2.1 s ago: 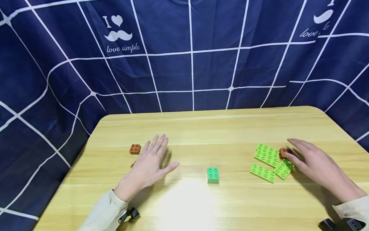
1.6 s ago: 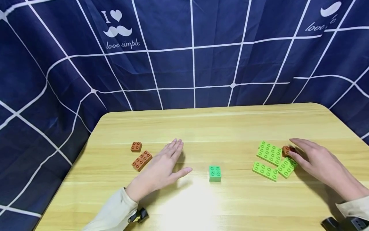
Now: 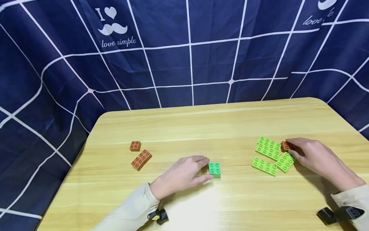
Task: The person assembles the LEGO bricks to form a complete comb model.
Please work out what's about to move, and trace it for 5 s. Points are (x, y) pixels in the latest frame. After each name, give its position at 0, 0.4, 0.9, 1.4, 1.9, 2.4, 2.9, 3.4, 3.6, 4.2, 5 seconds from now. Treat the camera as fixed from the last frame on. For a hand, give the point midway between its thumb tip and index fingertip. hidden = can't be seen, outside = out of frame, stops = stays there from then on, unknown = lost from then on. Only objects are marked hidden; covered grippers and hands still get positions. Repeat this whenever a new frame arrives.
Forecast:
brown 2x2 brick: (286, 146) (286, 146) (286, 144) (284, 143) (281, 142) (274, 142) (268, 143) (260, 144) (256, 145) (245, 151) (235, 155)
right hand: (296, 147) (296, 147) (296, 145) (293, 142) (289, 141) (282, 141) (273, 142) (264, 144) (261, 145) (250, 150) (241, 154)

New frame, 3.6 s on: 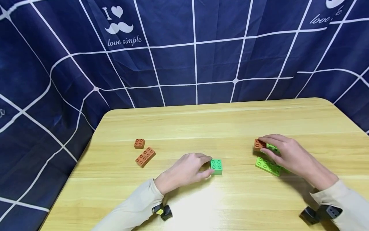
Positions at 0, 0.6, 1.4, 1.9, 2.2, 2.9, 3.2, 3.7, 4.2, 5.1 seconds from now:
brown 2x2 brick: (259, 144) (249, 150) (238, 154) (233, 157) (229, 159) (223, 161) (219, 163) (218, 161) stops
right hand: (265, 145) (254, 149) (244, 154) (237, 158) (234, 159) (228, 162) (224, 163) stops

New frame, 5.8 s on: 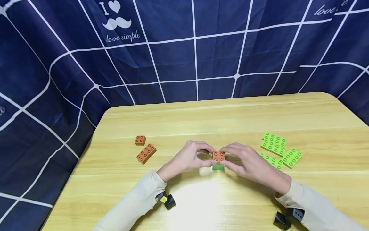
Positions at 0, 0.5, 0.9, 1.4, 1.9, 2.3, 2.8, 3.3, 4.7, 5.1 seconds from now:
lime green 2x4 plate: (273, 160) (273, 160) (273, 160) (273, 160) (270, 161) (268, 160) (266, 157) (258, 153) (237, 152) (233, 153)
right hand: (225, 158) (228, 158) (255, 152) (269, 157) (270, 161) (269, 159) (265, 154) (257, 148) (239, 149) (236, 150)

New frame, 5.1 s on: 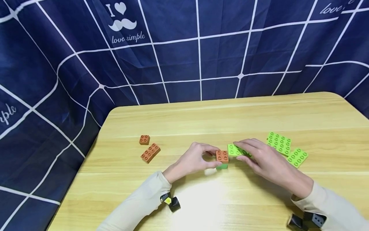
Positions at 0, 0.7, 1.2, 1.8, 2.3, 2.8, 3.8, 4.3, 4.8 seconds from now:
lime green 2x4 plate: (239, 151) (230, 154) (229, 154) stops
left hand: (227, 159) (228, 160) (228, 161) (228, 161) (228, 159) (228, 151) stops
right hand: (240, 150) (231, 154) (230, 154) (228, 155) (228, 155) (228, 155) (231, 152) stops

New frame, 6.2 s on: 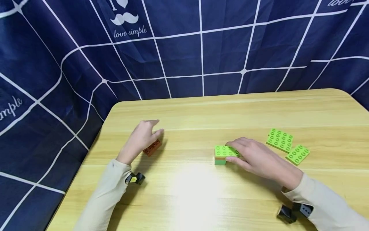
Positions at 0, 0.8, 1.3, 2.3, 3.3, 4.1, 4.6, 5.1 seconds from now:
brown 2x2 brick: hidden (146, 135) (146, 135) (159, 128) (190, 131) (200, 137) (209, 142) (216, 145)
left hand: (166, 125) (151, 136) (149, 136) (163, 129) (193, 132) (203, 138) (213, 143) (219, 146)

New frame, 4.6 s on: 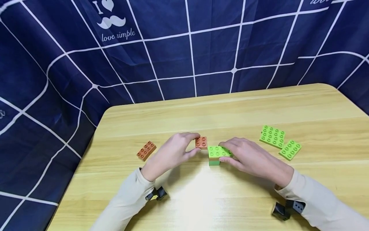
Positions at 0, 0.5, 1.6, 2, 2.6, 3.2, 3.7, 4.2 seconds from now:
lime green 2x4 plate: (220, 152) (221, 152) (222, 152) (212, 154) stops
brown 2x2 brick: (201, 142) (207, 146) (214, 149) stops
left hand: (206, 143) (212, 146) (219, 149) stops
right hand: (225, 153) (225, 152) (226, 152) (221, 146) (218, 148) stops

